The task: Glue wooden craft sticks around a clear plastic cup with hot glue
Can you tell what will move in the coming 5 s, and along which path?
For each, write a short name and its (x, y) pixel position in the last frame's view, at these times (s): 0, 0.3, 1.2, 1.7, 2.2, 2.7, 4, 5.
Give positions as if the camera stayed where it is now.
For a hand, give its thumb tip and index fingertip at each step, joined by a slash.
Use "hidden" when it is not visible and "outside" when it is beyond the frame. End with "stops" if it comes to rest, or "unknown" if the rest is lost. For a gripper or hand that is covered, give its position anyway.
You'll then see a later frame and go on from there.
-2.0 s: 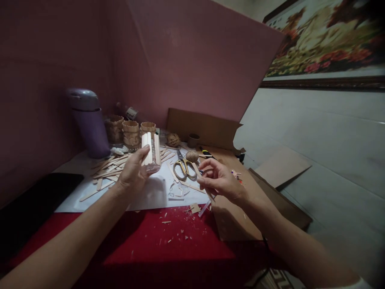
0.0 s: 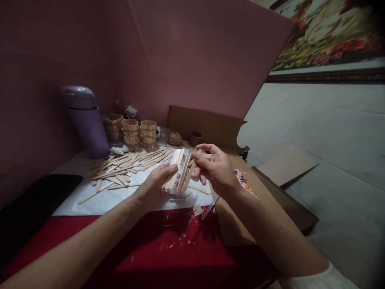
wooden craft stick: (188, 175) (187, 172) (185, 172) (185, 175) (183, 175) (182, 173) (179, 169) hidden
left hand: (182, 165)/(189, 166) (180, 165)/(186, 168) (180, 167)/(185, 169) (188, 172)/(186, 167) (188, 175)/(185, 167) (186, 172)/(184, 165) (183, 166)/(182, 162) (179, 166)/(180, 157)
right hand: (193, 152)/(197, 149) (191, 149)/(194, 151) (188, 151)/(191, 153) (186, 153)/(190, 154) (184, 153)/(188, 155) (182, 162)/(184, 160) (187, 186)/(179, 169) (198, 176)/(187, 164)

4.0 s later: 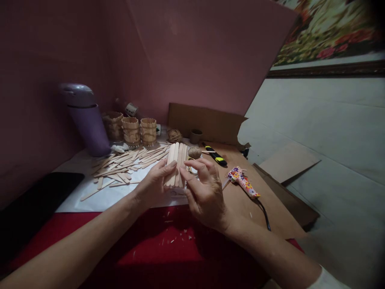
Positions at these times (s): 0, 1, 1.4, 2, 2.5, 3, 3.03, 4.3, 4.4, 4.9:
clear plastic cup covered with craft sticks: (177, 166) (175, 166) (154, 148) (160, 163) (159, 162) (158, 161) (158, 161) (159, 163) (159, 161) (173, 164)
left hand: (182, 162)/(182, 159) (179, 163)/(180, 154) (157, 148)/(148, 136) (169, 168)/(155, 147) (171, 168)/(151, 142) (167, 167)/(148, 138) (167, 167)/(148, 138) (165, 173)/(160, 153) (167, 172)/(161, 153) (181, 172)/(178, 160)
right hand: (187, 182)/(179, 166) (198, 173)/(186, 160) (196, 168)/(189, 163) (191, 175)/(184, 172) (193, 172)/(186, 170) (193, 172)/(185, 171) (193, 172)/(185, 171) (191, 174)/(185, 174) (191, 174)/(185, 173) (178, 184)/(181, 164)

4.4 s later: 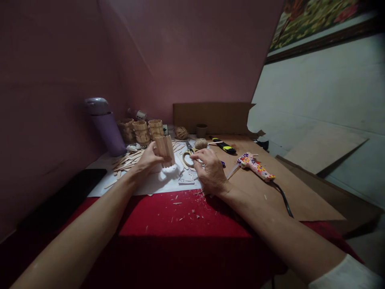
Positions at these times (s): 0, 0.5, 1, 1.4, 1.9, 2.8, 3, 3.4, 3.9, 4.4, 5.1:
clear plastic cup covered with craft sticks: (164, 152) (175, 151) (178, 154) (176, 153) (178, 156) (176, 153) (176, 153) (177, 154) stops
left hand: (172, 160)/(166, 146) (182, 156)/(181, 149) (182, 151)/(181, 147) (180, 148)/(182, 149) (182, 151)/(183, 152) (179, 150)/(181, 149) (181, 151)/(182, 150) (182, 152)/(183, 151) (185, 154)/(185, 152) (182, 151)/(185, 151) (179, 147)/(184, 153)
right hand: (194, 160)/(189, 160) (179, 166)/(183, 151) (180, 168)/(183, 154) (182, 161)/(182, 154) (179, 166)/(181, 156) (185, 157)/(183, 154) (182, 160)/(183, 155) (182, 161)/(183, 157) (183, 161)/(184, 159) (189, 154)/(186, 158) (186, 166)/(183, 161)

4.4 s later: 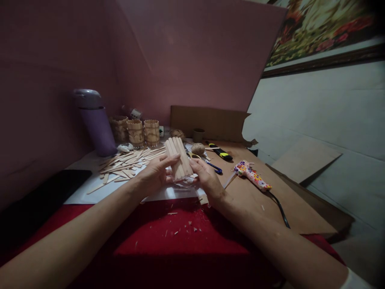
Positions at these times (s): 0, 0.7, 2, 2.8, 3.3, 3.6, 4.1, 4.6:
clear plastic cup covered with craft sticks: (179, 159) (178, 158) (178, 159) (179, 156) (178, 157) (178, 156) (170, 155) (175, 161)
wooden craft stick: hidden (179, 156) (181, 156) (181, 151) (181, 151) (183, 151) (186, 144) (179, 149)
left hand: (182, 156)/(183, 155) (178, 151)/(182, 157) (180, 151)/(181, 158) (183, 154)/(176, 154) (183, 154)/(175, 153) (182, 154)/(173, 154) (175, 152)/(168, 155) unknown
right hand: (189, 159)/(184, 163) (185, 172)/(183, 166) (189, 171)/(185, 170) (194, 165)/(192, 167) (196, 164)/(194, 166) (198, 163)/(196, 165) (204, 157)/(202, 160) (197, 157)/(195, 160)

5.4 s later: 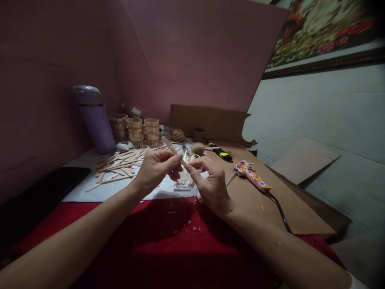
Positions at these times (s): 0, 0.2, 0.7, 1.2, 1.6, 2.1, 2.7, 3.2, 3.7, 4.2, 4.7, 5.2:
wooden craft stick: (175, 153) (175, 155) (161, 146) (174, 152) (168, 148) (173, 151) (165, 146) (173, 152) (179, 156) stops
left hand: (188, 156)/(183, 168) (189, 155)/(184, 167) (173, 145)/(172, 154) (183, 150)/(181, 163) (179, 149)/(175, 161) (183, 152)/(180, 164) (173, 146)/(171, 157) (181, 150)/(177, 163) (188, 158)/(182, 168) (177, 150)/(176, 157) (177, 159)/(172, 155) (181, 166)/(179, 162)
right hand: (187, 165)/(188, 170) (192, 163)/(191, 166) (213, 150)/(211, 156) (189, 162)/(189, 166) (198, 159)/(194, 164) (186, 167)/(187, 170) (202, 152)/(203, 165) (196, 156)/(192, 161) (188, 165)/(194, 179) (189, 166)/(197, 178) stops

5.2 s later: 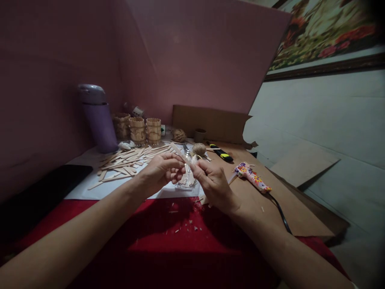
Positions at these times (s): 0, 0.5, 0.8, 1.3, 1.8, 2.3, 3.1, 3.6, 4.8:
clear plastic cup covered with craft sticks: (186, 176) (186, 176) (186, 176) (186, 176) (186, 176) (186, 176) (186, 176) (186, 171) (166, 148)
wooden craft stick: (182, 156) (181, 157) (181, 157) (184, 155) (192, 178) (193, 169) (204, 152) (205, 150) hidden
left hand: (183, 166)/(181, 162) (186, 159)/(180, 161) (182, 163)/(178, 159) (177, 150)/(174, 153) (193, 156)/(184, 167) (191, 149)/(183, 159) (207, 131)/(196, 143) (196, 154)/(181, 154) (163, 139)/(171, 141)
right hand: (192, 166)/(199, 179) (191, 168)/(195, 182) (190, 170)/(192, 181) (192, 164)/(200, 179) (186, 169)/(191, 180) (200, 160)/(199, 168) (208, 146)/(204, 162) (206, 154)/(202, 163) (188, 157)/(179, 153)

